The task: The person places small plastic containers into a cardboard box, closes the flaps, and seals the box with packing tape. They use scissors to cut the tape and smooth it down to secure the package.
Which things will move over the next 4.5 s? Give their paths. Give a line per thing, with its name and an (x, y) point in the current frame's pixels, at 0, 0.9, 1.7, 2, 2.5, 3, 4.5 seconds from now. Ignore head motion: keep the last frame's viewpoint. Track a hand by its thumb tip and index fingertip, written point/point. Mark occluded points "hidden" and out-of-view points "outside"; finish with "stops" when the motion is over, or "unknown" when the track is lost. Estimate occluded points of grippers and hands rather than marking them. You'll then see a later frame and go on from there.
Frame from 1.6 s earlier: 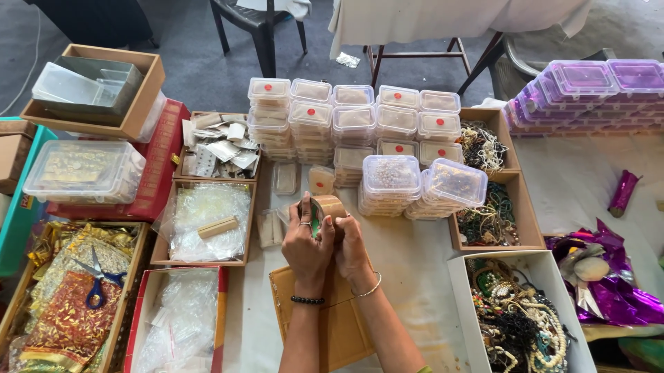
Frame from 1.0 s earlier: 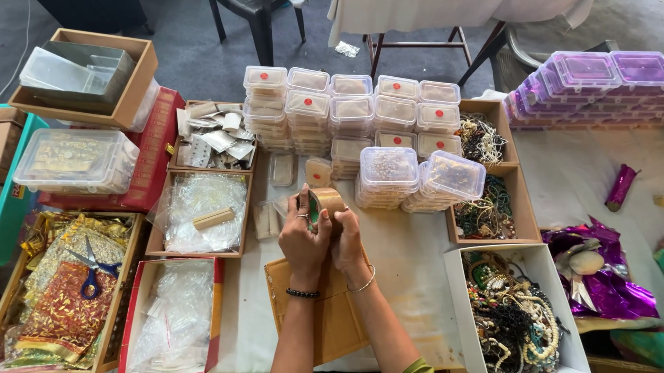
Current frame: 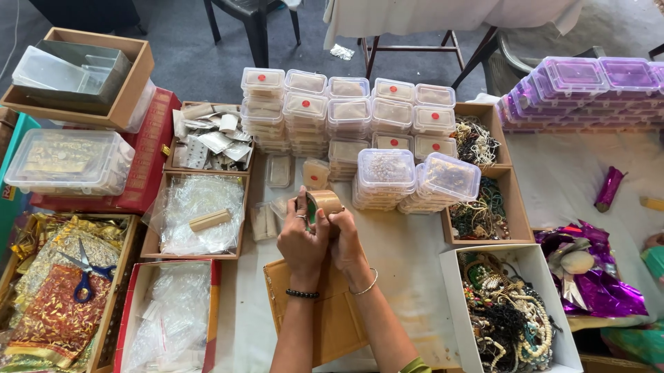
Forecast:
left hand: (319, 208)/(301, 187) (322, 207)/(302, 185) (326, 208)/(305, 185) (337, 214)/(310, 178) (352, 239)/(313, 179) (345, 230)/(314, 181) (334, 207)/(303, 180)
right hand: (333, 214)/(318, 209) (335, 218)/(319, 203) (334, 216)/(322, 206) (340, 212)/(327, 203) (338, 218)/(325, 203) (334, 218)/(320, 202) (323, 204)/(313, 203)

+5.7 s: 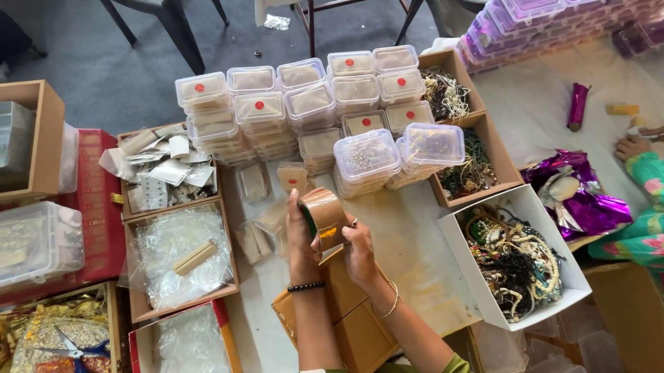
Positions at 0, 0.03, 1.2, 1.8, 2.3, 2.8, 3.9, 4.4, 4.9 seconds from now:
roll of brown packing tape: (323, 217) (323, 216) (325, 222) (337, 212) (340, 214) (325, 253) (328, 286) stops
left hand: (290, 190)/(320, 189) (290, 190)/(320, 189) (286, 193)/(320, 194) (340, 231)/(329, 184) (341, 228)/(328, 193) (321, 287)/(310, 233) (332, 328)/(330, 310) (329, 327)/(323, 318) (320, 322)/(319, 311)
right hand: (347, 230)/(323, 214) (347, 230)/(324, 215) (350, 237)/(326, 228) (349, 228)/(336, 210) (354, 228)/(340, 211) (330, 285)/(323, 279) (349, 308)/(331, 294) (349, 308)/(333, 297) (344, 313)/(332, 301)

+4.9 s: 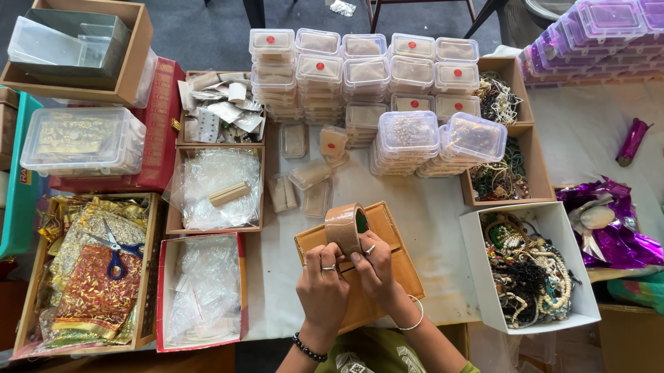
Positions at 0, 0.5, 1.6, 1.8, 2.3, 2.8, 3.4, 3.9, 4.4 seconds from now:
left hand: (332, 261)/(335, 248) (351, 264)/(349, 244) (341, 257)/(353, 242) (335, 255)/(349, 259) (344, 254)/(355, 257) (352, 250)/(362, 253) (371, 261)/(366, 248) (378, 263)/(371, 261) (374, 261)/(365, 259)
right hand: (357, 254)/(348, 244) (360, 257)/(341, 240) (366, 257)/(349, 242) (364, 260)/(347, 246) (362, 259)/(349, 246) (369, 257)/(352, 243) (370, 250)/(381, 221) (371, 252)/(373, 235) (382, 244)/(375, 239)

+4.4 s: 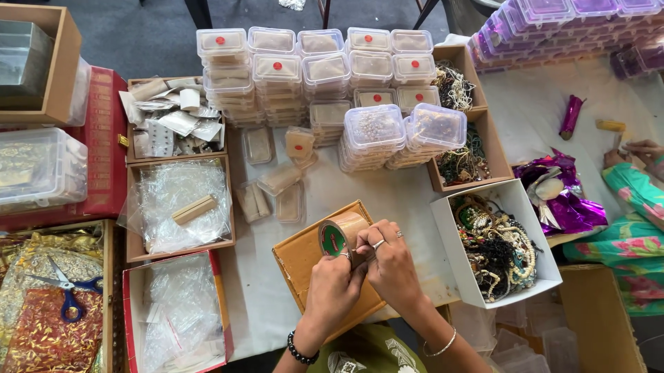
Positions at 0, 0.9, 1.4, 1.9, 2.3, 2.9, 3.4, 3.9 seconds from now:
left hand: (363, 266)/(354, 265) (366, 268)/(360, 269) (376, 261)/(367, 263) (375, 265)/(365, 265) (377, 265)/(367, 264) (374, 262)/(363, 265) (378, 261)/(366, 261) (351, 263)/(349, 261)
right hand: (370, 248)/(363, 244) (368, 239)/(373, 244) (379, 227)/(375, 238) (386, 225)/(381, 235) (387, 232)/(386, 228) (382, 255)/(383, 241) (388, 244)/(392, 236) (353, 256)/(338, 244)

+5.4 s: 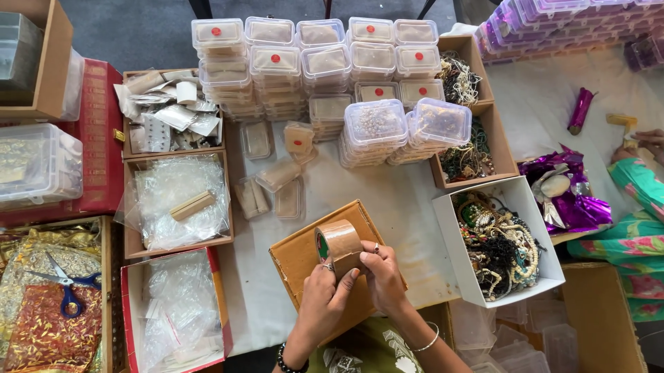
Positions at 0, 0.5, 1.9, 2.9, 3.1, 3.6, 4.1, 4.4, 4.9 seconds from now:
roll of brown packing tape: (337, 245) (338, 246) (338, 248) (338, 251) (338, 253) (339, 258) (335, 259) (333, 254) (333, 246)
left hand: (355, 272)/(347, 264) (352, 272)/(345, 270) (360, 272)/(350, 272) (354, 277)/(350, 270) (354, 278)/(348, 270) (355, 284)/(353, 272) (353, 287)/(353, 278) (351, 286)/(349, 282) (338, 279)/(335, 255)
right hand: (364, 256)/(344, 248) (369, 252)/(344, 249) (369, 248)/(358, 254) (356, 257)/(345, 256) (358, 249)/(345, 258) (355, 277)/(359, 239) (367, 254)/(364, 254) (342, 281)/(343, 270) (356, 256)/(361, 253)

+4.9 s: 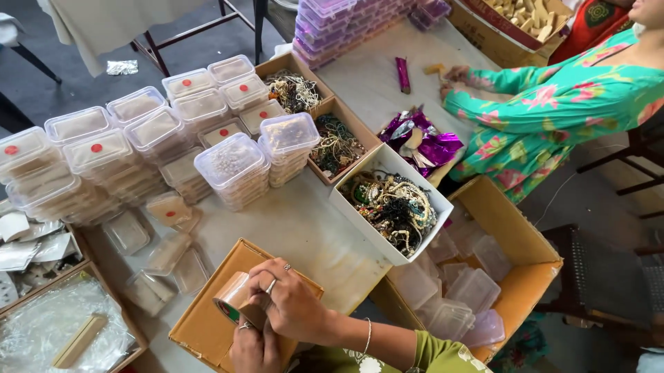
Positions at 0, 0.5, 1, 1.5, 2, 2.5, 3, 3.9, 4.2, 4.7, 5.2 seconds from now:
roll of brown packing tape: (239, 297) (250, 314) (234, 325) (236, 329) (252, 334) (233, 331) (239, 327) (247, 345) (275, 339) outside outside
small closed brown cardboard box: (244, 311) (244, 311) (244, 311) (244, 311) (244, 311) (244, 311) (244, 311) (244, 311) (244, 311) (244, 311) (276, 278)
left hand: (269, 322)/(256, 301) (271, 314)/(235, 286) (247, 342)/(229, 318) (244, 340)/(237, 332) (242, 334)/(235, 332) (239, 338)/(232, 339) (236, 341)/(232, 339) (170, 325)/(171, 324) (222, 340)/(225, 331) outside outside
right hand: (253, 298)/(254, 293) (252, 306)/(254, 301) (257, 326)/(243, 308) (259, 313)/(260, 310) (267, 302)/(269, 299) (325, 267)/(328, 265) (277, 336)/(268, 310) (284, 340)/(279, 343) (317, 314)/(296, 313) (288, 304)/(305, 263) (284, 242)/(255, 220)

